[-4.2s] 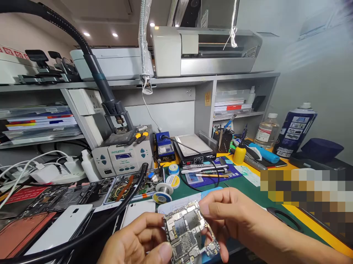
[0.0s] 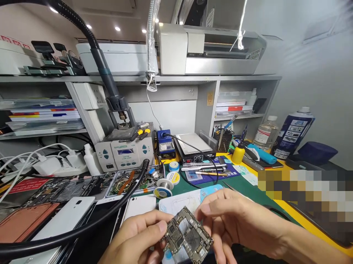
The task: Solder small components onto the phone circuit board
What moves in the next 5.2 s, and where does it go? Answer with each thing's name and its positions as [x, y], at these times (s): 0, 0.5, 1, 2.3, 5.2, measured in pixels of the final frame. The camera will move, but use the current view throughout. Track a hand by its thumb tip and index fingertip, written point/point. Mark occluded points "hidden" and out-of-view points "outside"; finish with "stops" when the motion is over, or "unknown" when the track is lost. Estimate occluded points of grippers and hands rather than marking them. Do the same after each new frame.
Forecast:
phone circuit board: [186, 236] [179, 232] [179, 233] [183, 214] [183, 214]
right hand: [201, 211]/[202, 231] [210, 189]/[210, 198] [208, 183]/[200, 182] [189, 197]/[193, 205] [186, 194]/[188, 194]

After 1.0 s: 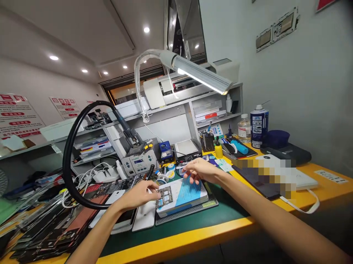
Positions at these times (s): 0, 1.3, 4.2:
phone circuit board: [165, 197] [165, 187] [165, 187]
left hand: [159, 194]/[160, 190] [161, 173]/[165, 173] unknown
right hand: [181, 170]/[179, 171] [172, 180]/[174, 183] [163, 175]/[168, 177]

